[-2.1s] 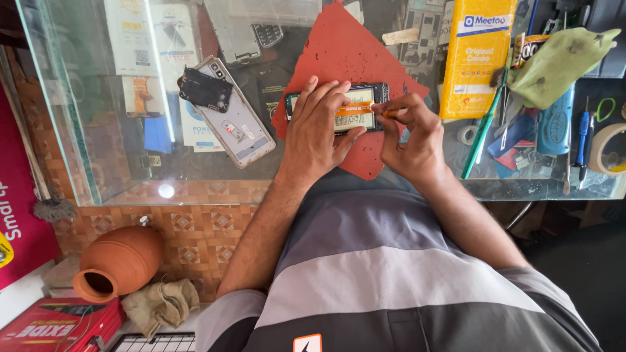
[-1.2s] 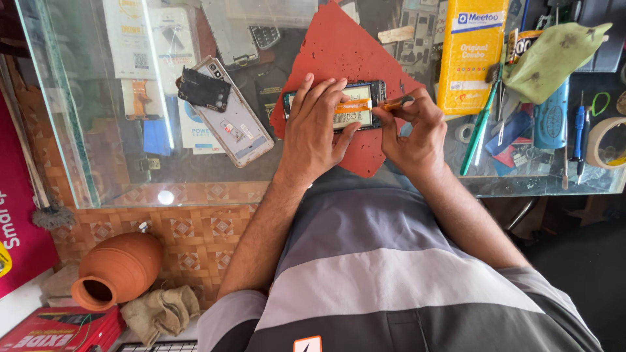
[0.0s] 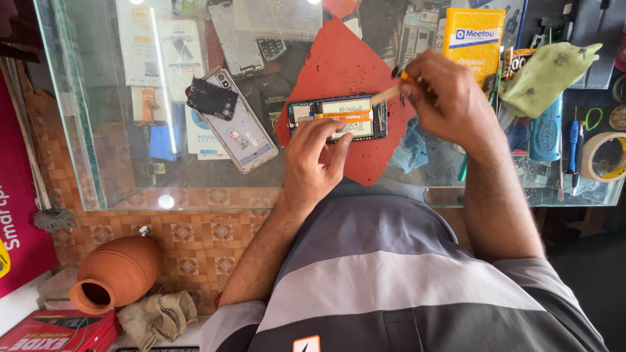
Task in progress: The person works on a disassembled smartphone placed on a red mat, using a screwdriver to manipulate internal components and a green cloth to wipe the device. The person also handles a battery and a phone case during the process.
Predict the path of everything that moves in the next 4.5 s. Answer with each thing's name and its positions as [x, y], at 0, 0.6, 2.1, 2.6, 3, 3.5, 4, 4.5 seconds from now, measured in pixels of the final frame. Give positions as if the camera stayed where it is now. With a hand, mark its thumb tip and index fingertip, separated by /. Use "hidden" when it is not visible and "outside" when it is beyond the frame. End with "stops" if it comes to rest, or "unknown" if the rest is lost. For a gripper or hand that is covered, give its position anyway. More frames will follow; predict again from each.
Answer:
orange screwdriver: [409, 79] [375, 105] [372, 103] [401, 81] [387, 91] [394, 86] [398, 86] [389, 89]
small flat beige strip: [385, 95] [374, 123] [375, 123] [375, 118] [373, 116] [374, 115] [380, 121] [381, 121]
left hand: [350, 134]/[341, 125] [371, 136]/[362, 145] [378, 144]/[376, 138] [380, 152]/[376, 132] [379, 156]/[378, 125] [376, 154]/[375, 128] [369, 154]/[363, 136] [350, 155]/[327, 128]
right hand: [409, 87]/[415, 80] [381, 113]/[374, 102] [379, 105]/[378, 97] [388, 97]/[392, 82] [368, 124]/[378, 82] [373, 115]/[383, 84] [374, 97]/[390, 80] [367, 108]/[386, 81]

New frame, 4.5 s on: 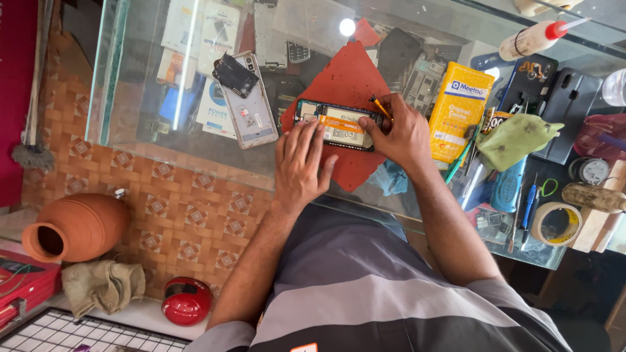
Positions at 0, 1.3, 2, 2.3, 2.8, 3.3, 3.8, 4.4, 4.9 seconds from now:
opened black smartphone: [338, 126] [327, 124] [308, 157] [309, 170] [309, 167] [329, 148] [334, 150] [335, 153] [338, 154]
orange screwdriver: [382, 110] [410, 98] stops
left hand: [334, 156]/[320, 125] [299, 142]/[312, 99] [292, 195]/[280, 113] [292, 207]/[284, 135] [307, 190]/[295, 153] [340, 129]/[322, 118] [348, 130]/[327, 121] [352, 126]/[331, 121] [355, 126]/[331, 120]
right hand: [360, 120]/[382, 102] [330, 159]/[336, 122] [352, 161]/[335, 139] [351, 172]/[337, 154] [343, 177]/[339, 152] [359, 158]/[358, 159] [358, 159]/[360, 158] stops

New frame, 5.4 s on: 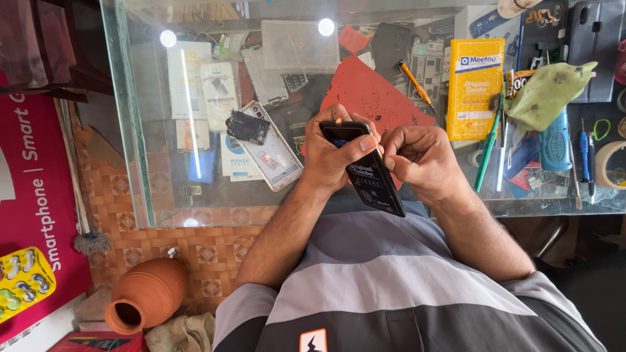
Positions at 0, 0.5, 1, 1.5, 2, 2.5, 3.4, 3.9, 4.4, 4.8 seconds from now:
opened black smartphone: [364, 169] [364, 169] [364, 170] [365, 170] [365, 170] [366, 168] [367, 168] [367, 168] [363, 146] [373, 138]
left hand: [372, 138]/[348, 138] [370, 139]/[347, 139] [370, 140]/[346, 140] [372, 138]/[345, 140] [373, 138]/[346, 139] [374, 136]/[344, 139] [376, 138]/[365, 122] [375, 138]/[353, 139] [370, 129]/[343, 132] [300, 155]/[315, 80]
right hand: [386, 162]/[389, 160] [386, 162]/[389, 160] [386, 162]/[390, 161] [387, 161]/[391, 160] [390, 163]/[391, 161] [388, 160]/[393, 160] [388, 161]/[393, 160] [391, 160]/[394, 159] [373, 164]/[378, 153] [397, 141]/[387, 131]

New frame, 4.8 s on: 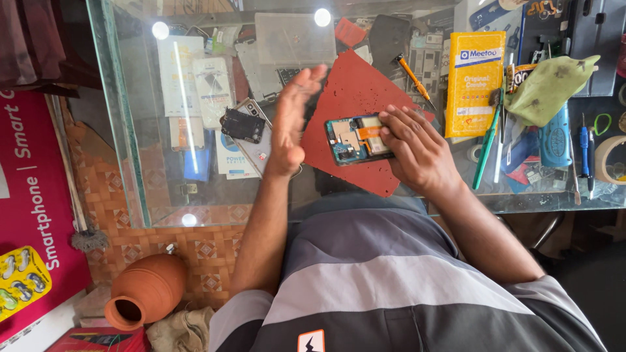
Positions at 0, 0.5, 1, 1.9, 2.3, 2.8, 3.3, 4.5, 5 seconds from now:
opened black smartphone: [372, 137] [366, 127] [363, 127] [381, 113] [384, 112] [384, 112] [393, 112] [383, 122] [378, 127]
green toothbrush: [487, 141] [487, 141] [487, 141] [497, 119] [513, 118] [513, 118] [513, 118] [513, 118] [506, 114]
white squeeze bottle with red cap: [513, 3] [513, 3] [513, 3] hidden hidden [512, 51] [452, 152] hidden hidden
left hand: [296, 158]/[310, 79] [345, 154]/[340, 122] [340, 155]/[338, 124] [351, 124]/[354, 107] [361, 121]/[360, 107] [358, 121]/[354, 110] [380, 125]/[377, 116] [363, 132]/[357, 125] [358, 139]/[352, 132]
right hand: [396, 140]/[386, 130] [380, 134]/[371, 124] [370, 150]/[372, 125] [493, 135]/[502, 138] [510, 59]/[553, 28] [508, 65]/[531, 30] [438, 162]/[449, 129] unknown

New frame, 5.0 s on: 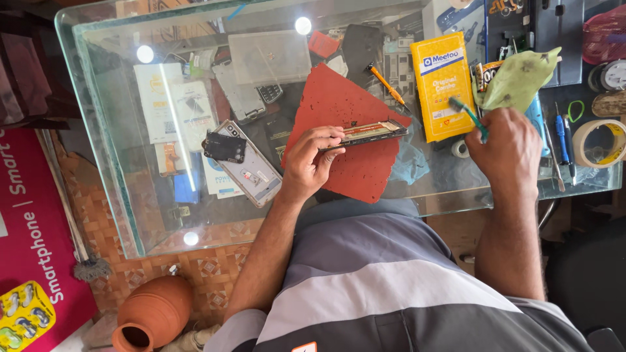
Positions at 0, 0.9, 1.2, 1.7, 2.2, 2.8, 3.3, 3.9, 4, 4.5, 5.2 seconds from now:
opened black smartphone: [361, 135] [355, 136] [356, 137] [353, 135] [353, 135] [348, 136] [353, 135] [360, 144] [360, 147] stops
green toothbrush: [475, 120] [369, 154] [373, 152] [360, 150] [373, 150] [359, 150] [383, 150] [507, 101] [510, 110] [487, 128] [487, 128]
left hand: [343, 148]/[336, 142] [336, 145]/[333, 139] [337, 145]/[332, 138] [338, 145]/[333, 137] [338, 144]/[333, 137] [338, 143]/[333, 134] [339, 142]/[333, 135] [345, 164]/[336, 156] [344, 170]/[337, 163] [343, 180]/[338, 148] [260, 168]/[257, 170]
right hand: [474, 127]/[487, 121] [393, 149]/[385, 146] [393, 150]/[385, 145] [381, 149]/[373, 145] [387, 148]/[378, 143] [371, 147]/[364, 144] [391, 144]/[387, 143] [509, 112]/[509, 104] [486, 107]/[487, 99] [364, 177]/[359, 134] [363, 157]/[362, 132]

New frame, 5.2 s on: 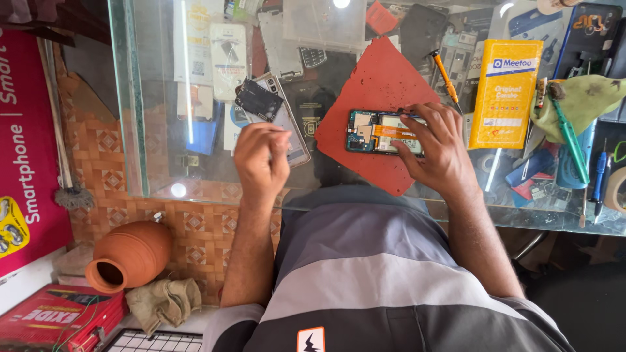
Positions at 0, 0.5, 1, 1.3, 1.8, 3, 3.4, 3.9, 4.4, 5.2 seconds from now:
stained light green cloth: [581, 103] [581, 103] outside [496, 135] [429, 164] [429, 167] [401, 187] [409, 191] [425, 188] [430, 175]
left hand: [290, 132]/[287, 133] [365, 155]/[358, 102] [369, 148]/[360, 109] [402, 172]/[400, 127] [412, 174]/[413, 145] [419, 179]/[413, 171] [412, 177]/[408, 174] [403, 175]/[408, 172] [409, 179]/[408, 171] [403, 176]/[406, 175]
right hand: [397, 145]/[405, 118] [589, 126]/[603, 110] outside [493, 145]/[521, 125] [428, 169]/[435, 144] [425, 172]/[427, 163] [417, 183]/[419, 167] [427, 178]/[421, 176] [421, 181]/[424, 170] [413, 176]/[424, 165]

